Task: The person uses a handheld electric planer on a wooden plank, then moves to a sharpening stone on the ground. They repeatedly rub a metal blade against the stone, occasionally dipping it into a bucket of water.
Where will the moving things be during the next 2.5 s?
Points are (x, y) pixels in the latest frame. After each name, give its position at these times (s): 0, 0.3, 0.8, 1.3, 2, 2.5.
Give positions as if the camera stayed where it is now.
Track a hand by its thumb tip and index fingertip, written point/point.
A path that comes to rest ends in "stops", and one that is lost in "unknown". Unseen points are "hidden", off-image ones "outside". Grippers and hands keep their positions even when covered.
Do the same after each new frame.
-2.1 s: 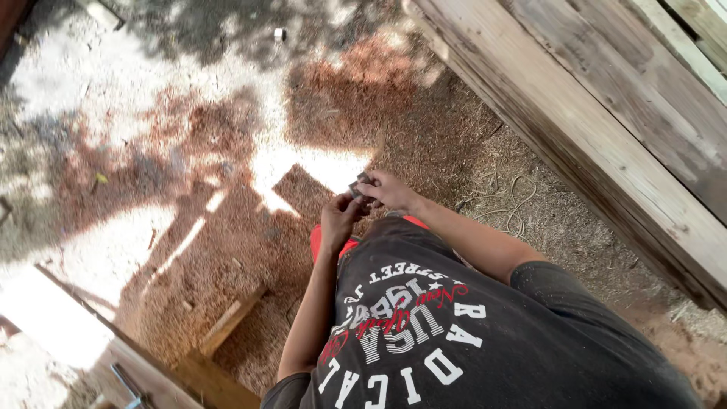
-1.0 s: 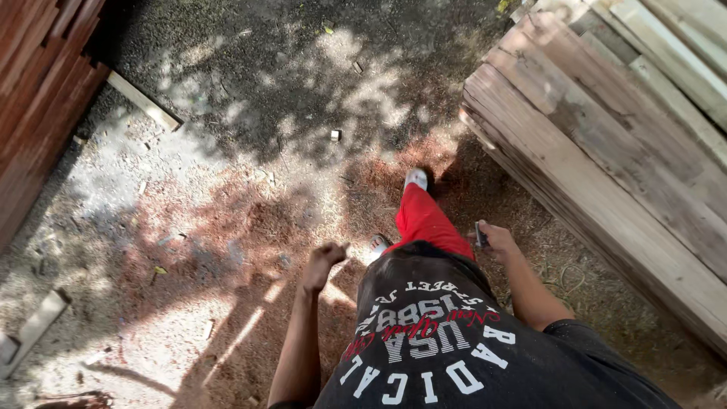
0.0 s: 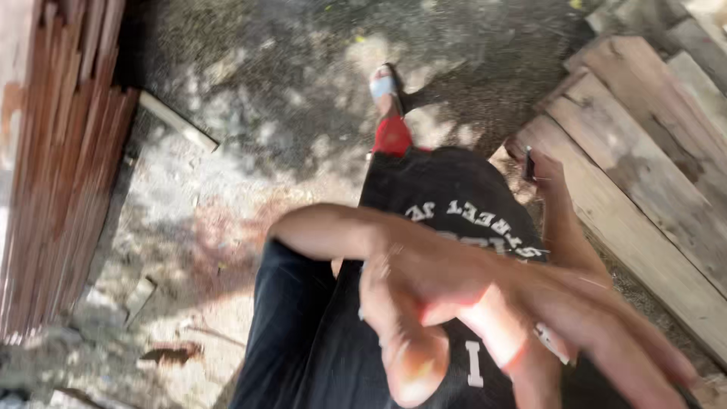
slotted metal planer blade: (529, 164) (526, 101) outside hidden hidden hidden
slotted metal planer blade: (529, 164) (526, 101) outside hidden hidden hidden
left hand: outside (393, 125)/(504, 151) outside outside outside outside
right hand: (520, 141)/(515, 149) (502, 127)/(494, 129) outside outside outside outside

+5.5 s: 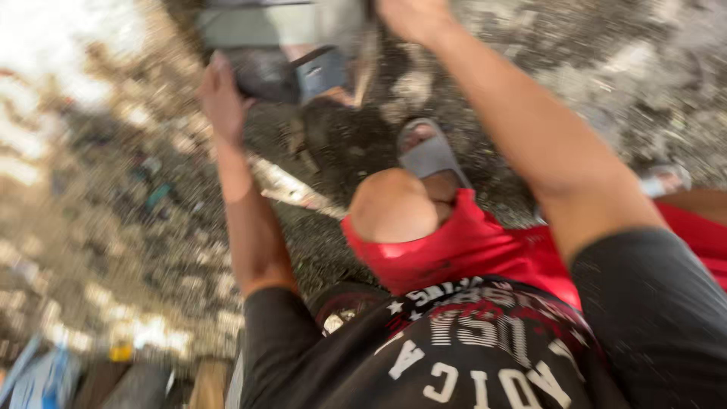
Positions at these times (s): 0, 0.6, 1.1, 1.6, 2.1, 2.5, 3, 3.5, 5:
dark wooden block: (284, 40) (471, 49) outside outside outside outside outside outside outside
gray-green sharpening stone: (264, 26) (442, 36) (716, 14) outside outside outside outside outside outside
black slotted blade holder: (321, 74) (502, 97) outside outside outside outside outside outside outside
left hand: (214, 58)/(219, 56) (382, 73)/(387, 69) (631, 64)/(640, 36) outside/(715, 66) outside outside outside outside unknown
right hand: (377, 8)/(383, 15) (593, 11)/(576, 1) outside outside outside outside outside outside outside

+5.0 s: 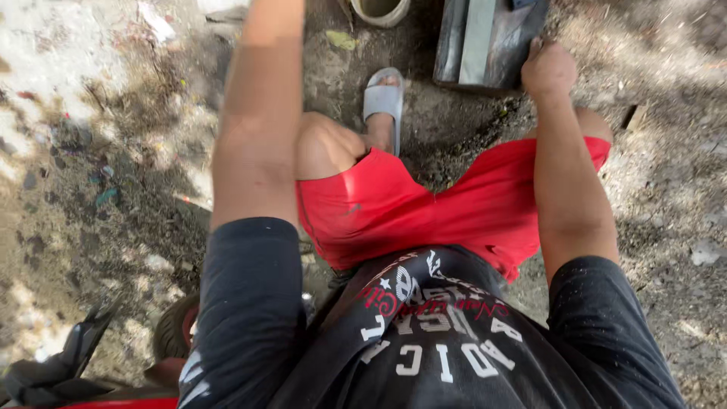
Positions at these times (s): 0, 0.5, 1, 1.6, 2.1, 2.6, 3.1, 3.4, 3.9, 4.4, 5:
dark wooden block: (491, 34) outside stops
gray-green sharpening stone: (478, 32) (483, 15) stops
black slotted blade holder: (523, 2) outside outside outside outside outside outside outside (531, 37) (534, 48) (449, 11)
slotted metal planer blade: hidden (522, 104) (460, 53) hidden hidden hidden (491, 10) (456, 10) (502, 51) (504, 49) (507, 45)
slotted metal planer blade: hidden (531, 117) (466, 73) hidden hidden hidden (497, 34) (461, 26) (508, 68) (497, 58) (486, 50)
right hand: (537, 28)/(544, 36) (542, 72)/(514, 81) (509, 43)/(467, 42) outside (463, 21)/(457, 45) (490, 37)/(460, 40) (525, 9)/(500, 8) (517, 27)/outside (532, 67)/(556, 57) (525, 96)/(555, 77) (494, 62)/(521, 33)

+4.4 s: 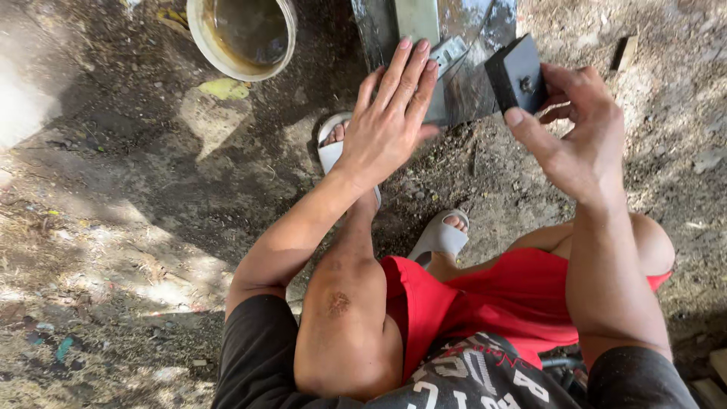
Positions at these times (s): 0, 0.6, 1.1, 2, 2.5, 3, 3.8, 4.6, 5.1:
black slotted blade holder: (517, 77) (382, 85) (388, 97) (444, 145) (468, 161) (458, 151) (444, 152) (432, 158) (386, 128)
slotted metal planer blade: (460, 59) (462, 53) (459, 60) (484, 146) (503, 146) (475, 146) hidden (427, 163) (387, 133)
slotted metal planer blade: (445, 56) (435, 67) stops
left hand: (443, 142)/(435, 68) (374, 100)/(369, 60) (370, 102)/(373, 65) (420, 138)/(449, 97) (448, 173)/(465, 135) (440, 162)/(454, 123) (413, 147)/(433, 119) (405, 144)/(441, 125) (361, 127)/(388, 97)
right hand: (511, 123)/(540, 79) (452, 82)/(476, 29) (474, 69)/(495, 65) (499, 143)/(504, 107) (501, 159)/(498, 137) (490, 161)/(477, 125) (461, 149)/(457, 112) (459, 212)/(448, 88) (455, 60)/(466, 51)

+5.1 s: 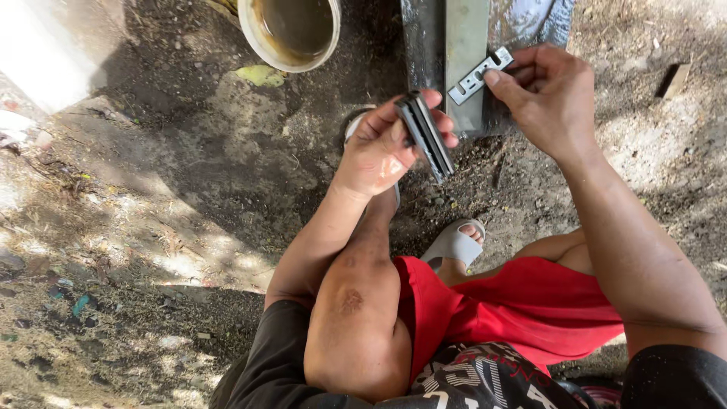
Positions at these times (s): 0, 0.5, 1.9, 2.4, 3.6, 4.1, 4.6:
black slotted blade holder: (425, 136) (441, 138) (463, 154) (463, 170) (479, 162) (385, 106) (381, 121)
slotted metal planer blade: (421, 140) (446, 141) (468, 157) (459, 174) hidden (372, 119) (371, 130)
slotted metal planer blade: (480, 75) (499, 118) (480, 153) (470, 174) hidden (460, 188) hidden
left hand: (396, 131)/(428, 103) (418, 132)/(444, 103) (439, 146)/(472, 118) (445, 148)/(481, 131) (474, 186)/(483, 135) (354, 109)/(382, 78) (359, 128)/(375, 87)
right hand: (499, 72)/(512, 64) (512, 142)/(533, 113) (477, 193)/(497, 166) (467, 235)/(489, 123) (499, 178)/(494, 119) (469, 197)/(479, 198) (462, 198)/(473, 198)

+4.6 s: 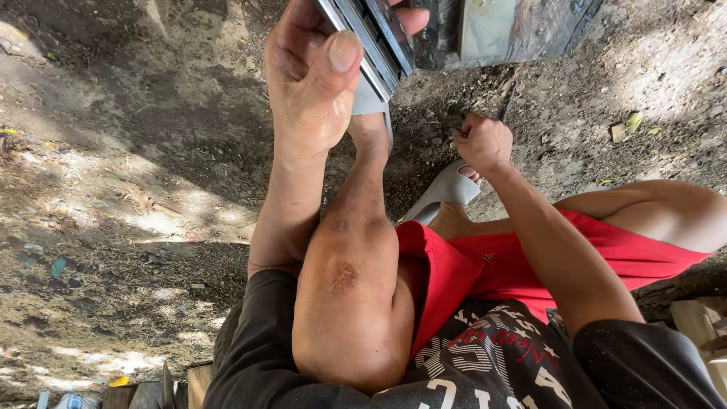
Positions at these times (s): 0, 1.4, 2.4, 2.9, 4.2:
black slotted blade holder: (373, 40) (238, 27) outside outside (454, 70)
slotted metal planer blade: (359, 55) (246, 49) hidden hidden (445, 83)
slotted metal planer blade: hidden hidden (482, 7) outside (458, 78)
left hand: (342, 53)/outside (220, 51)/outside (459, 33)/outside (448, 31)/outside (433, 57)/(453, 12)

